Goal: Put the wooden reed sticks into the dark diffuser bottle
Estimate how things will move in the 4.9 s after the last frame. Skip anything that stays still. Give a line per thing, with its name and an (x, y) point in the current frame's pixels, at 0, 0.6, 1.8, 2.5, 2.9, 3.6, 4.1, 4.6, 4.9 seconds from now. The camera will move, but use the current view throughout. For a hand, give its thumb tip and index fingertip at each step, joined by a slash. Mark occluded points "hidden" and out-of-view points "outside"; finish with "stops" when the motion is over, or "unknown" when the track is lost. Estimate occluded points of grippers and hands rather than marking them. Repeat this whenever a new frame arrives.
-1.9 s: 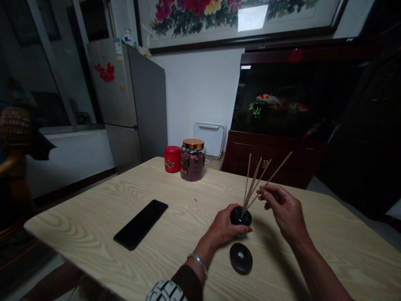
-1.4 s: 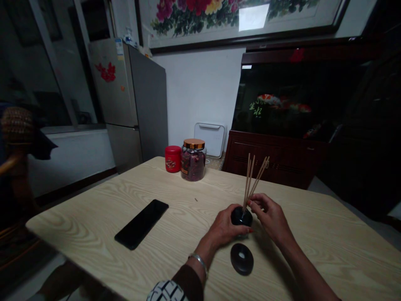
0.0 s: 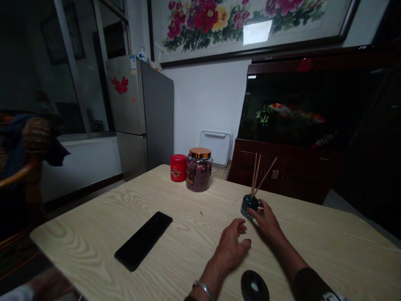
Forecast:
dark glass diffuser bottle: (249, 207) (254, 209) (254, 209) (254, 209) (254, 209) (250, 206) (252, 214) (251, 240) (252, 242)
bunch of wooden reed sticks: (259, 176) (262, 176) (262, 176) (262, 176) (262, 176) (260, 175) (261, 179) (261, 195) (286, 186)
left hand: (249, 243)/(246, 222) (257, 224)/(246, 186) (239, 217)/(238, 213) (234, 235)/(238, 232) (234, 234)/(238, 232) (233, 231)/(236, 230) (235, 232)/(236, 229) (253, 254)/(251, 224) (255, 255)/(251, 226)
right hand: (252, 209)/(255, 202) (314, 212)/(303, 184) (278, 253)/(266, 237) outside/(247, 272) (259, 264)/(254, 240) (245, 204)/(251, 196) (246, 212)/(251, 202) (248, 225)/(247, 217) (270, 194)/(261, 201)

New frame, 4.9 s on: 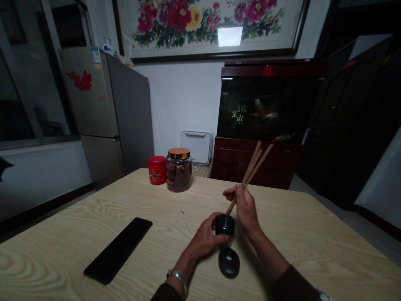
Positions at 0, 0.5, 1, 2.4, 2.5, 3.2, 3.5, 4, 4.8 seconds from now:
round dark bottle lid: (229, 263) (229, 263) (229, 263) (227, 213) stops
bunch of wooden reed sticks: (248, 176) (277, 236) (284, 250) stops
right hand: (238, 184)/(232, 192) (287, 244)/(280, 238) (241, 260)/(240, 243) (223, 221)/(224, 203) (221, 226)/(224, 201) (233, 204)/(231, 193) (240, 200)/(237, 194) (228, 224)/(229, 193) (226, 221)/(225, 208)

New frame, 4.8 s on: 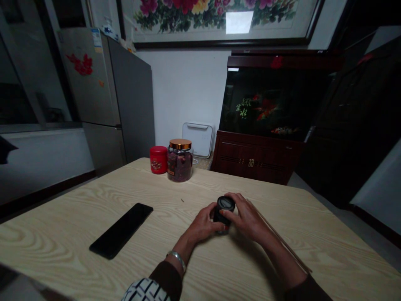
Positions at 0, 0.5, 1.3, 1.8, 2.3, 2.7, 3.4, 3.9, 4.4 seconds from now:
dark glass diffuser bottle: (222, 219) (225, 227) (232, 235) (232, 235) (232, 235) (225, 226) stops
round dark bottle lid: (226, 205) (229, 212) (235, 216) (235, 216) (235, 216) (227, 211) stops
left hand: (225, 228)/(226, 208) (228, 239)/(231, 213) (192, 144)/(193, 178) (187, 160)/(197, 195) (220, 212)/(217, 203) (231, 235)/(230, 218) stops
right hand: (225, 210)/(224, 198) (226, 217)/(227, 202) (364, 148)/(327, 192) (320, 179)/(306, 220) (240, 206)/(242, 206) (223, 214)/(227, 210) (228, 225)/(217, 197) (225, 220)/(223, 197) (226, 219)/(223, 200)

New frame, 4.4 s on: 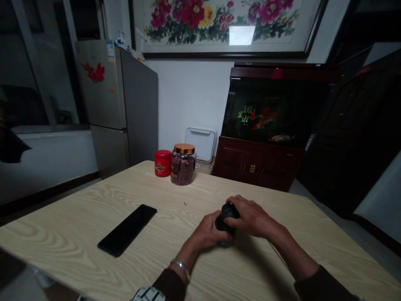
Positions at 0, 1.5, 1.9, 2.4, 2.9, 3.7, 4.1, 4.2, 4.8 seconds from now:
round dark bottle lid: (230, 212) (239, 258) (229, 265) stops
thin wooden reed stick: hidden hidden hidden hidden (256, 218) (251, 187) (240, 190) (237, 192) (234, 192)
right hand: (228, 221)/(225, 203) (236, 267)/(237, 239) (245, 251)/(243, 236) (272, 237)/(269, 239) (260, 222)/(259, 226) (244, 194)/(246, 190) (234, 204)/(234, 201) (232, 206)/(231, 204) (265, 226)/(266, 229)

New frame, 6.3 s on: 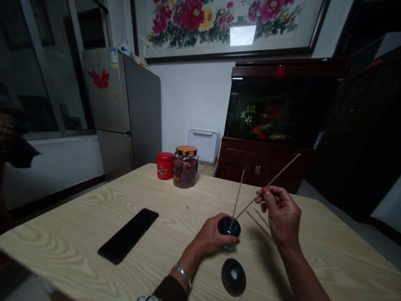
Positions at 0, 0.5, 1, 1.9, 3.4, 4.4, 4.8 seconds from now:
thin wooden reed stick: (266, 187) (241, 194) (242, 196) (242, 196) hidden hidden hidden
thin wooden reed stick: hidden hidden hidden hidden hidden (285, 208) (267, 191)
right hand: (264, 189)/(263, 191) (238, 205)/(239, 208) (278, 233)/(279, 237) (283, 203)/(285, 200) (278, 233)/(278, 237) (284, 208)/(286, 202) (261, 195)/(263, 192)

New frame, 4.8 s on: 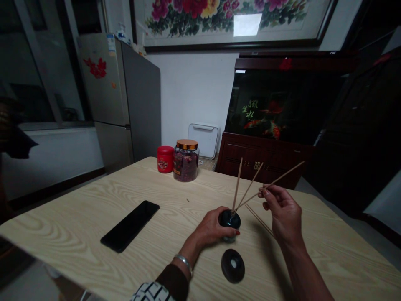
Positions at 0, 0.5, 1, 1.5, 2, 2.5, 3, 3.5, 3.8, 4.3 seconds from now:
thin wooden reed stick: (269, 186) (244, 190) hidden hidden hidden hidden hidden hidden hidden hidden
thin wooden reed stick: hidden hidden hidden (270, 231) (273, 217) (280, 187) (253, 188) hidden hidden hidden
thin wooden reed stick: hidden hidden hidden hidden (265, 228) (265, 228) (265, 228) (265, 228) (265, 228) (270, 206)
right hand: (263, 189)/(265, 187) (239, 202)/(239, 202) (272, 228)/(272, 230) (272, 228)/(271, 230) (273, 215)/(271, 216) (277, 188)/(278, 189) (249, 193)/(249, 193) (266, 214)/(265, 216) (270, 229)/(270, 233) (270, 209)/(270, 209)

